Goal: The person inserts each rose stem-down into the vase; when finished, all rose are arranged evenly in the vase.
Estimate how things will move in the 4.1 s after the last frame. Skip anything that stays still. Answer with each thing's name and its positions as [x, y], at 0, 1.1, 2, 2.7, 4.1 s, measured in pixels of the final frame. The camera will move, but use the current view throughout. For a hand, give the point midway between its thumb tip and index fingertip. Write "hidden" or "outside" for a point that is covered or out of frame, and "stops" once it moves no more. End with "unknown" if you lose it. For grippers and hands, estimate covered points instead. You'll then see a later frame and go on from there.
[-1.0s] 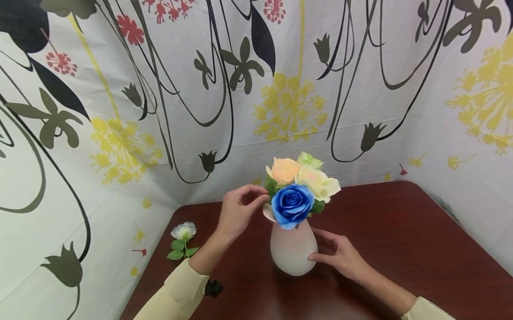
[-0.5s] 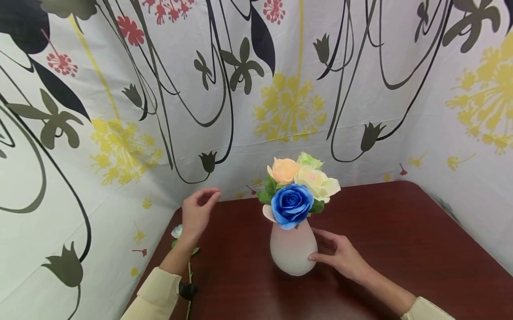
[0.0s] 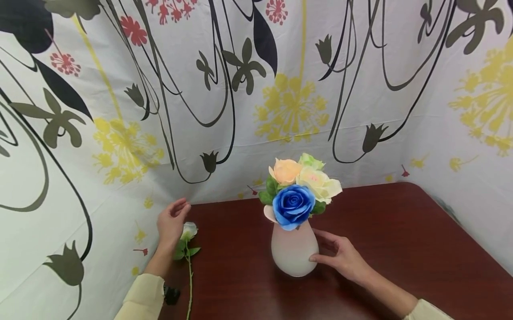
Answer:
white rose: [189, 232] [189, 232] [186, 233] [191, 231] [195, 180]
left hand: [193, 203] [190, 250] [196, 262] [193, 259] [197, 213]

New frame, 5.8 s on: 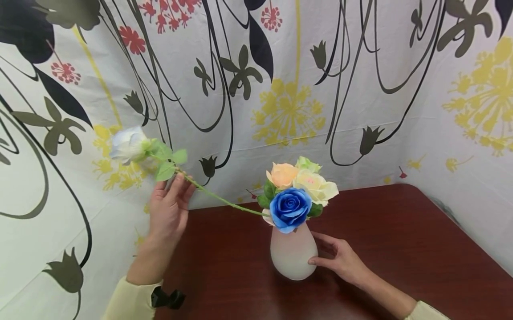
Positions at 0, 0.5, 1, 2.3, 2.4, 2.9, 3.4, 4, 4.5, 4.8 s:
white rose: [133, 147] [180, 132] [227, 144] [252, 184] [247, 182] [240, 187] [240, 192] [244, 197] [244, 195] [213, 185]
left hand: [185, 171] [223, 174] [255, 187] [269, 201] [269, 198] [265, 199] [267, 202] [267, 204] [266, 203] [252, 197]

